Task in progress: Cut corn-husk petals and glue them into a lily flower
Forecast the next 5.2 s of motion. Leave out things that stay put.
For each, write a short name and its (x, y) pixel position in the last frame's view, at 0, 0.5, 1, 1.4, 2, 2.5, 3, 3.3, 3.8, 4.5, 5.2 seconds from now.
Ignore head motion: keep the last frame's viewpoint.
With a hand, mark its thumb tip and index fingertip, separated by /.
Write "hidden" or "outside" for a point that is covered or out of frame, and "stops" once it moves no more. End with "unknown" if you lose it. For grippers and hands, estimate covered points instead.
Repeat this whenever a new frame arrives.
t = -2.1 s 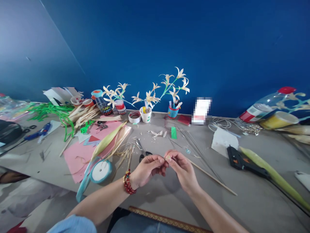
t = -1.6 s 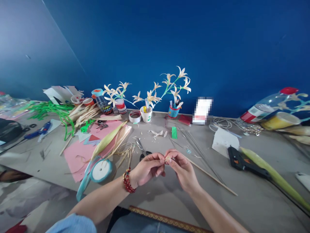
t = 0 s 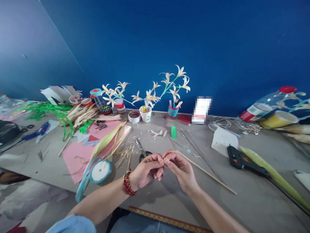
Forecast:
black hot glue gun: (240, 160) (240, 160) (240, 160) (240, 160) (239, 161) (234, 162) (233, 158) (272, 151) (184, 180) (180, 178) (180, 178)
thin corn-husk flower stamen: (165, 160) (164, 161) (164, 157) (161, 154) (160, 152) (160, 153) (161, 153) (162, 155) (161, 158) stops
left hand: (163, 161)/(161, 166) (163, 161)/(162, 167) (162, 159)/(159, 163) (158, 155)/(157, 160) (157, 153)/(156, 157) (157, 154)/(156, 158) (158, 154)/(157, 158) (160, 155)/(158, 159) (160, 158)/(159, 165) (157, 160)/(160, 164) (158, 160)/(159, 165)
right hand: (167, 161)/(166, 163) (167, 161)/(167, 162) (173, 157)/(170, 146) (251, 165)/(247, 158) (254, 172)/(242, 161) (245, 171)/(237, 161) (238, 167)/(233, 158) (256, 159)/(248, 158) (182, 189)/(180, 179) (178, 186)/(177, 178) (178, 183)/(178, 181)

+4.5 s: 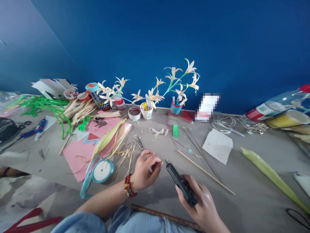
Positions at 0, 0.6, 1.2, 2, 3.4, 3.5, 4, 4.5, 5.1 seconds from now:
black hot glue gun: (182, 184) (182, 185) (182, 185) (182, 185) (215, 160) (217, 158) (215, 162) stops
right hand: (180, 189)/(178, 182) (180, 187)/(180, 184) (179, 187)/(180, 185) (179, 186)/(181, 186) (224, 166)/(219, 158) (226, 165)/(221, 157) (219, 166)/(218, 157) (174, 164)/(171, 164) (174, 165)/(172, 167)

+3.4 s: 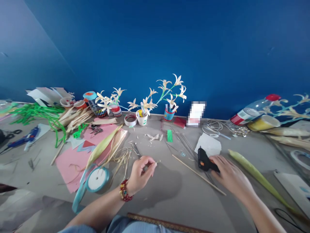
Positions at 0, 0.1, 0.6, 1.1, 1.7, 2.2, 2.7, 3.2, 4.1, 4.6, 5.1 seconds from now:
thin corn-husk flower stamen: (158, 162) (158, 163) (158, 163) (161, 168) (161, 168) (162, 169) stops
left hand: (154, 164)/(153, 171) (154, 164)/(153, 171) (155, 164)/(155, 171) (157, 169)/(155, 176) (157, 170)/(156, 176) (158, 170)/(156, 176) (158, 170)/(156, 176) (158, 168)/(157, 173) (159, 169)/(157, 174) stops
right hand: (215, 167)/(210, 160) (216, 167)/(211, 159) (209, 168)/(208, 159) (167, 167)/(165, 167) (168, 168)/(166, 170) (169, 167)/(166, 170) (166, 168)/(165, 170) (167, 169)/(164, 170) (166, 167)/(166, 168) (167, 170)/(165, 173) (167, 170)/(165, 173)

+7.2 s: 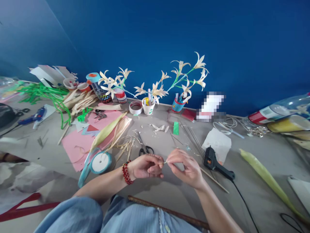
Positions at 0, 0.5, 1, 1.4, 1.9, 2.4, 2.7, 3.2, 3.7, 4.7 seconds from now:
left hand: (162, 163)/(162, 165) (161, 163)/(161, 166) (162, 163)/(162, 165) (162, 165)/(162, 168) (161, 166)/(162, 166) (163, 159)/(162, 162) (164, 159)/(162, 161) (164, 159)/(163, 162) (164, 162)/(163, 164) (163, 168)/(163, 173)

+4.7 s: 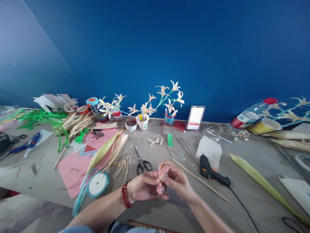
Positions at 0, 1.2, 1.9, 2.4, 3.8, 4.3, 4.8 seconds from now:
thin corn-husk flower stamen: (160, 178) (150, 160) (154, 162) (159, 171) (157, 165) stops
small corn-husk petal: hidden (153, 143) (162, 169) (163, 178) (160, 163) stops
left hand: (159, 181)/(160, 185) (150, 164)/(147, 168) (154, 166)/(153, 169) (157, 174)/(156, 177) (154, 167)/(156, 172) stops
right hand: (163, 177)/(163, 178) (159, 142)/(157, 143) (166, 164)/(168, 165) (168, 174)/(166, 174) (162, 161)/(162, 163) (161, 162)/(160, 161) (162, 163)/(159, 158)

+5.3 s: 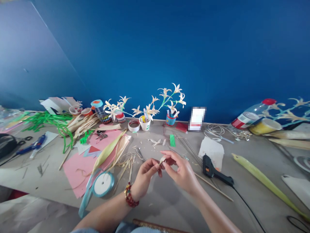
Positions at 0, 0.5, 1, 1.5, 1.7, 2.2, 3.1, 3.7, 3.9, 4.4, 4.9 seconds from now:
small corn-husk petal: (163, 160) (162, 158) (162, 159) (162, 158) (162, 158) (162, 159) (167, 165) (168, 159) (168, 158) (166, 161) (164, 163)
right hand: (167, 164)/(161, 153) (165, 162)/(160, 151) (164, 162)/(160, 151) (165, 162)/(161, 151) (164, 160)/(161, 153) (165, 159)/(162, 156) (168, 164)/(167, 166) (168, 156)/(169, 159) (167, 158)/(168, 159) (168, 160)/(168, 163) (168, 162)/(167, 166)

